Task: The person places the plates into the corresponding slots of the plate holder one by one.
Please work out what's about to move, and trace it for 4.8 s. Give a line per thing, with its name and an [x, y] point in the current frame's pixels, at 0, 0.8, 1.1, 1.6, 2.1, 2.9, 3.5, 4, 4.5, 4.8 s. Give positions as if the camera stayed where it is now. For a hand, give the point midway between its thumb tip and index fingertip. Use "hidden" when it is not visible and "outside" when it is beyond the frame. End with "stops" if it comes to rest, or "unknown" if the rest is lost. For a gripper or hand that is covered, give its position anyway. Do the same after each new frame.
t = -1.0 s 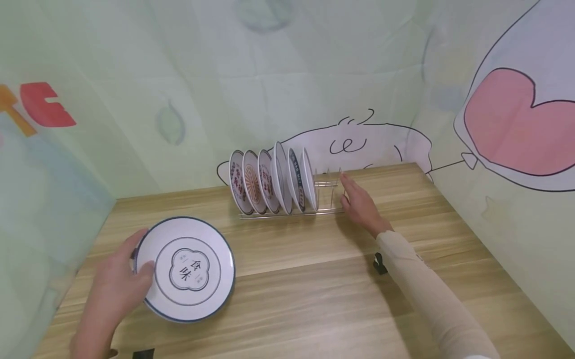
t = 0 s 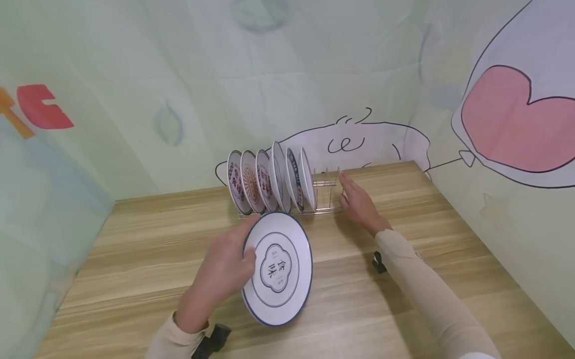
white blue-rimmed plate with Chinese characters: [277, 268] [318, 244] [320, 229] [323, 212] [325, 200] [327, 195] [326, 184] [326, 180] stops
left hand: [246, 228] [292, 209] [295, 198] [302, 185] [307, 177] [309, 165] [312, 158] stops

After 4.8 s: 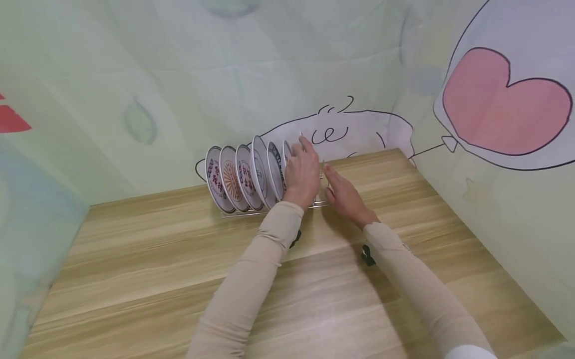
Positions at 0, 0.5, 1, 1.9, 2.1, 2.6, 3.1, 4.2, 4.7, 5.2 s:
left hand: [295, 151] [292, 152] [293, 146] [217, 149] [215, 155] [214, 161] [215, 163] [222, 162] stops

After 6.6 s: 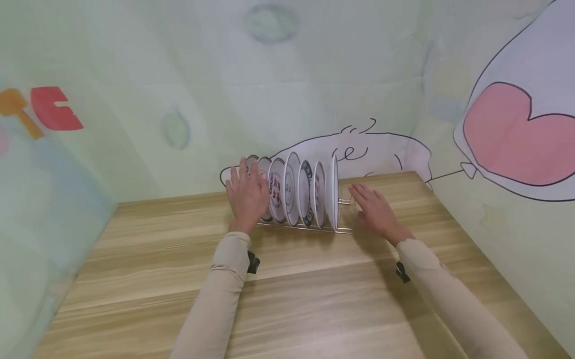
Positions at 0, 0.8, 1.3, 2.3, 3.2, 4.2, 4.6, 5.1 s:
white blue-rimmed plate with Chinese characters: [332, 192] [332, 196] [333, 201] [331, 203] [324, 210] [322, 213] [320, 215] [312, 219]
left hand: [250, 167] [250, 166] [250, 165] [255, 170] [252, 168] [282, 178] [278, 178] [273, 177]
right hand: [343, 198] [342, 201] [340, 208] [335, 207] [330, 221] [327, 222] [325, 225] [318, 235]

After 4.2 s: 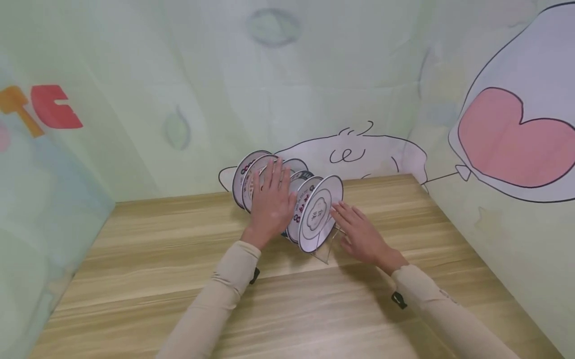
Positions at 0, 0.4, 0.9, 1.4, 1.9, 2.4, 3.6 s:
white blue-rimmed plate with Chinese characters: [320, 213] [317, 215] [310, 219] [302, 222] [296, 223] [294, 224] [287, 226]
left hand: [281, 178] [277, 178] [272, 177] [268, 178] [263, 178] [254, 183] [250, 206]
right hand: [325, 222] [323, 225] [315, 235] [307, 243] [300, 249] [307, 247] [301, 257]

